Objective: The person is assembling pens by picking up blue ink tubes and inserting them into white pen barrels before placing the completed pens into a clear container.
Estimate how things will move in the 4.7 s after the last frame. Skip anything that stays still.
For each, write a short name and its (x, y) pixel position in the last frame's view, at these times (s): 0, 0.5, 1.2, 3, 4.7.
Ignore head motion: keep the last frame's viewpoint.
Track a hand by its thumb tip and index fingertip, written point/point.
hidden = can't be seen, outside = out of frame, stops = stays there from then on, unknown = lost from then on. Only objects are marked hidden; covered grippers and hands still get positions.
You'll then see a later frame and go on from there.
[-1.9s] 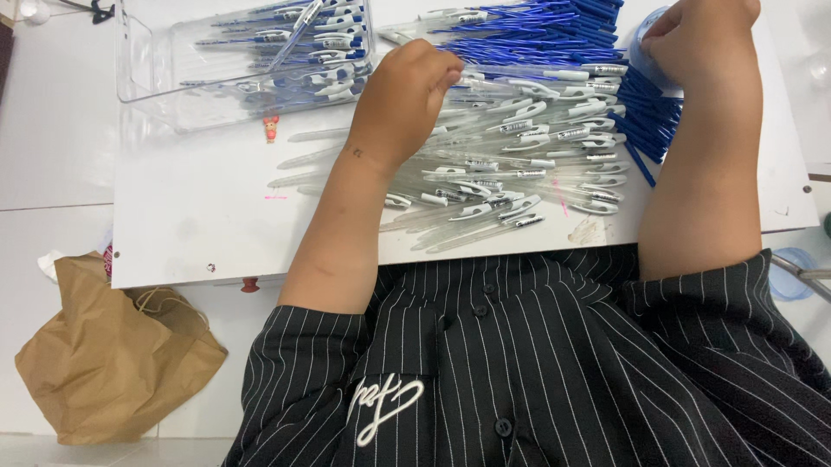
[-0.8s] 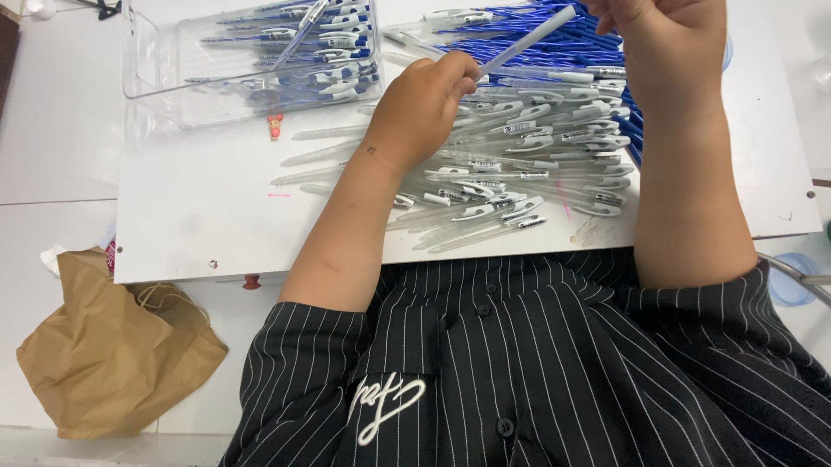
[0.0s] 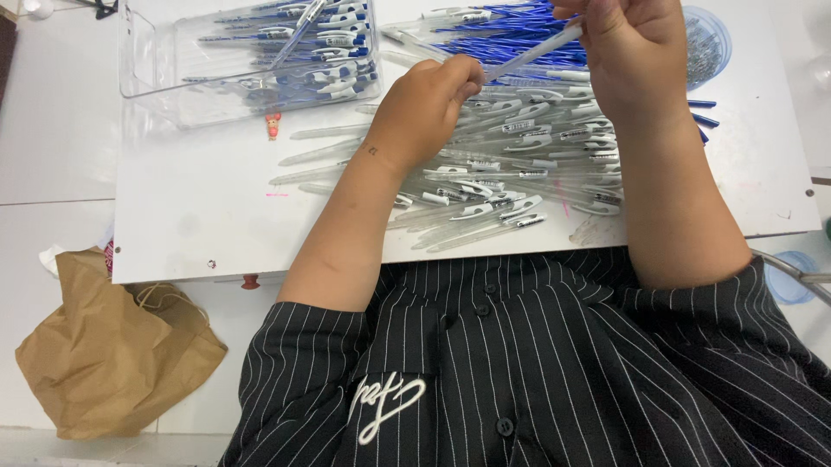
clear pen barrel with white clip: (518, 61) (514, 56) (505, 41) (491, 45) (491, 56)
left hand: (466, 86)/(478, 86) (469, 86)/(479, 86) (459, 77)/(470, 75) (440, 70)/(460, 67) (439, 76)/(457, 75)

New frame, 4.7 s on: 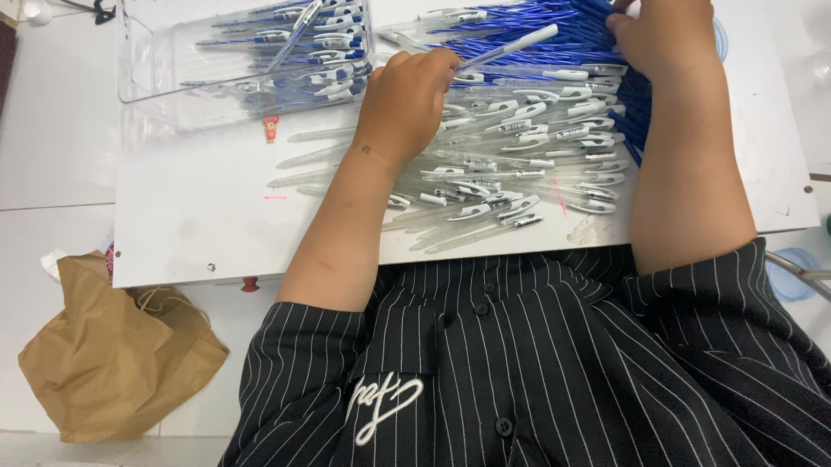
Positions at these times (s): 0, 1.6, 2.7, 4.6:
clear pen barrel with white clip: (487, 57) (491, 54) (497, 44) (306, 50)
left hand: (436, 78)/(453, 76) (441, 75)/(454, 78) (453, 66)/(454, 75) (409, 101)/(442, 93)

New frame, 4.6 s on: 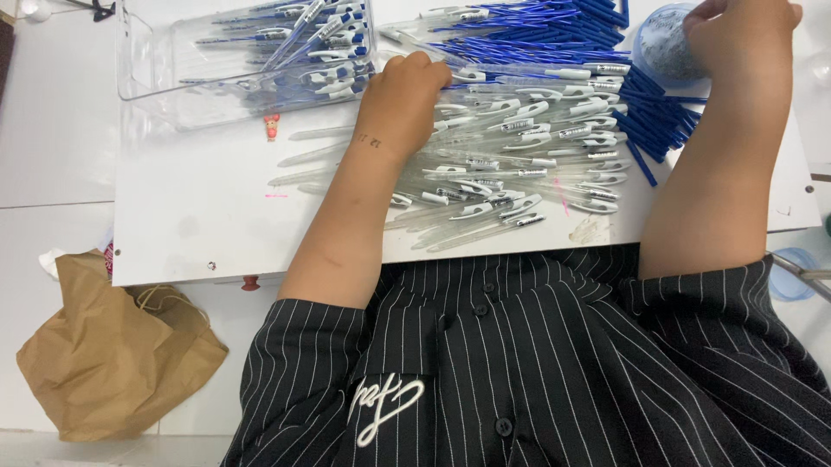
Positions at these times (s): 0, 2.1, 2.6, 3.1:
left hand: (411, 97)/(444, 90) (386, 108)/(412, 104) (384, 107)/(421, 98) (427, 70)/(453, 61)

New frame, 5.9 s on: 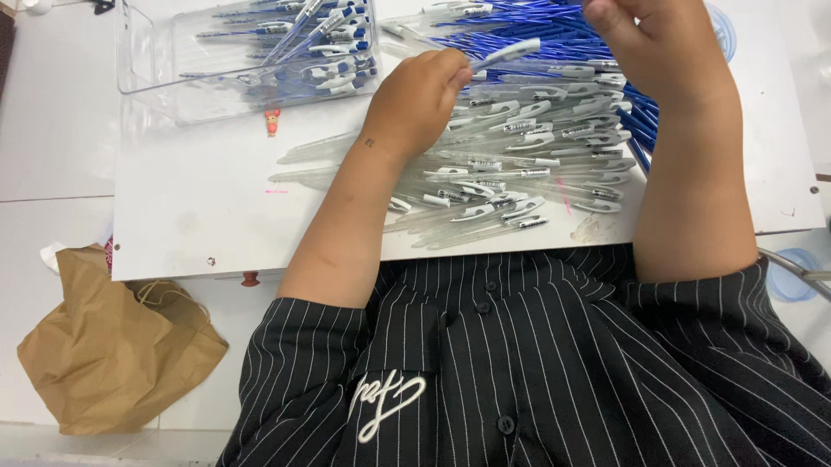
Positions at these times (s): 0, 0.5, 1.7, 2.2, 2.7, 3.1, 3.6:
clear pen barrel with white clip: (480, 64) (460, 26) (484, 43) (469, 24) (481, 51) stops
blue ink tube: hidden hidden (587, 0) (585, 2) (562, 13) (529, 42) (524, 40)
left hand: (463, 70)/(457, 85) (447, 40)/(448, 47) (462, 58)/(464, 69) (453, 43)/(465, 46) (462, 61)/(468, 67) (462, 68)/(462, 80) (465, 66)/(458, 81)

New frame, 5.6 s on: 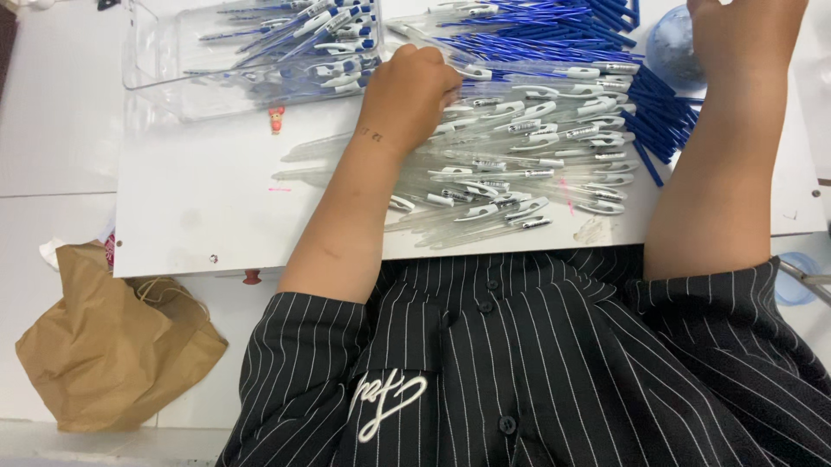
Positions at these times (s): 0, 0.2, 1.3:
left hand: (449, 90)/(446, 98) (440, 86)/(448, 92) (440, 69)/(449, 72)

